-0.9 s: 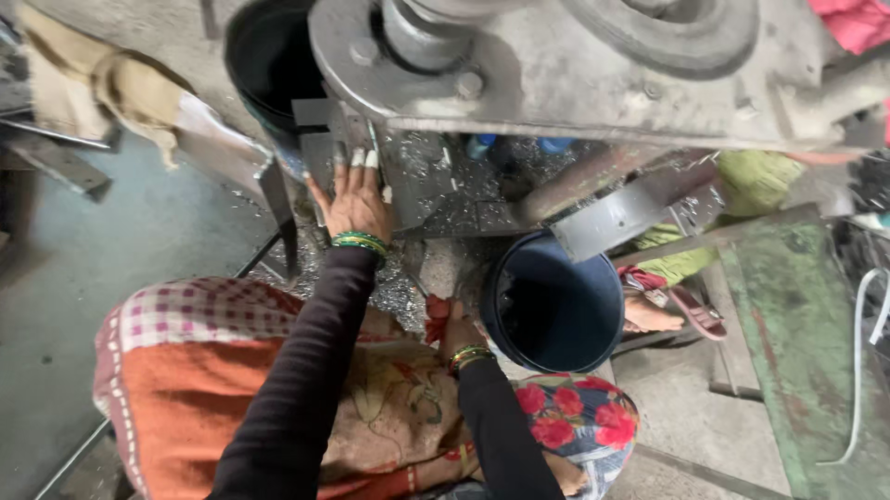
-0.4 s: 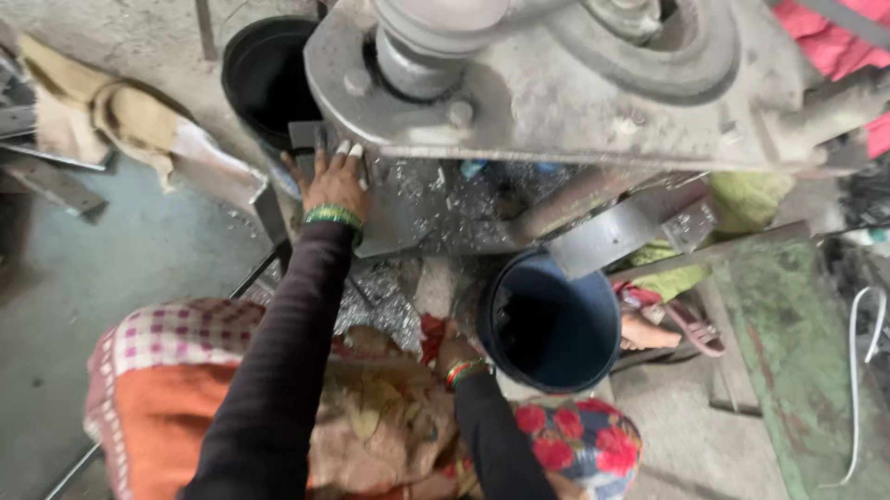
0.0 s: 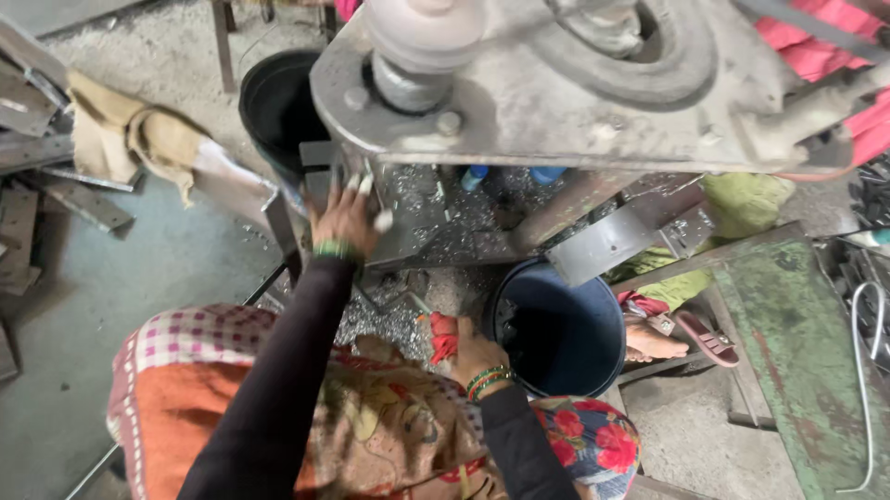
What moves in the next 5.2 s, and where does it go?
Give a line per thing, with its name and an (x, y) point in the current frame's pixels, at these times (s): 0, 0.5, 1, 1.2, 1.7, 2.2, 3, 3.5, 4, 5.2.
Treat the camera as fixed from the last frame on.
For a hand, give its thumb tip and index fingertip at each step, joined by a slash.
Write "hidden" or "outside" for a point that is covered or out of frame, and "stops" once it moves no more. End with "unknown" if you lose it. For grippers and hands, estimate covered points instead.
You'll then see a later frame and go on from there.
steel hinge: (364, 178) (383, 229) (365, 194) (373, 220) (377, 217) (376, 208) (373, 185) (368, 165) (363, 159) (363, 159)
left hand: (380, 222)/(366, 186) (379, 277)/(382, 256) (390, 213)/(370, 208) (399, 261)/(393, 230) (373, 261)/(367, 220) (378, 252)/(365, 221) (367, 226)/(368, 194) (358, 199)/(360, 170) (369, 221)/(354, 213) outside
right hand: (454, 357)/(466, 326) (444, 356)/(457, 333) (441, 358)/(454, 329) (441, 357)/(453, 327) (450, 354)/(464, 329) (446, 331)/(449, 335) (449, 343)/(462, 331) (446, 346)/(462, 315) (437, 346)/(452, 313) (443, 347)/(456, 309)

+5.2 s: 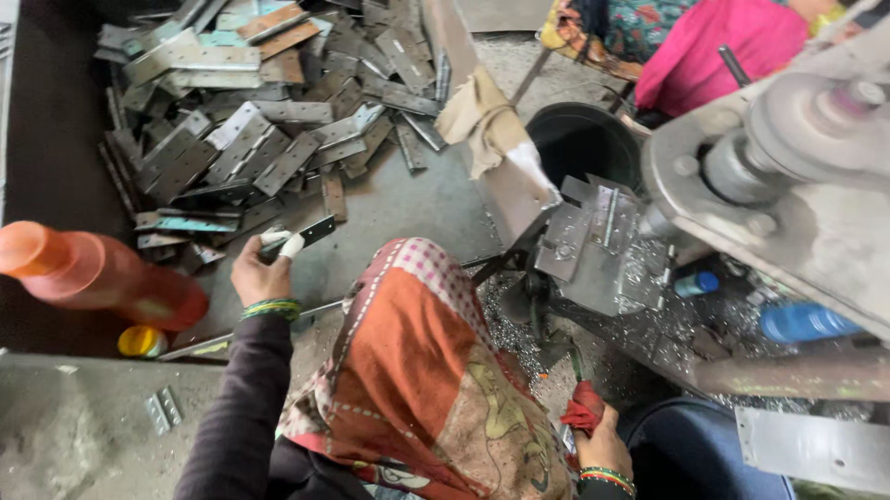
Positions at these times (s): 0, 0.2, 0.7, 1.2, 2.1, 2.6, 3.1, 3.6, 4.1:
steel hinge: (299, 239) (354, 224) (610, 293) (607, 292) (608, 270) (608, 266) (611, 262) (616, 260) (619, 250)
lever handle wrapped in red cloth: (583, 408) (589, 412) (590, 412) (587, 417) (567, 411) (576, 418) (578, 411) (576, 417) (563, 421)
left hand: (297, 244)/(279, 235) (348, 229)/(341, 215) (595, 334)/(617, 305) (577, 332)/(587, 309) (568, 314)/(591, 282) (574, 303)/(590, 275) (584, 302)/(598, 274) (585, 296)/(602, 269) (598, 283)/(609, 259)
right hand: (575, 427)/(607, 404) (577, 433)/(610, 409) (581, 430)/(612, 413) (582, 438)/(614, 426) (569, 429)/(600, 409) (579, 440)/(610, 419) (581, 433)/(608, 428) (568, 440)/(603, 418) (565, 430)/(586, 415)

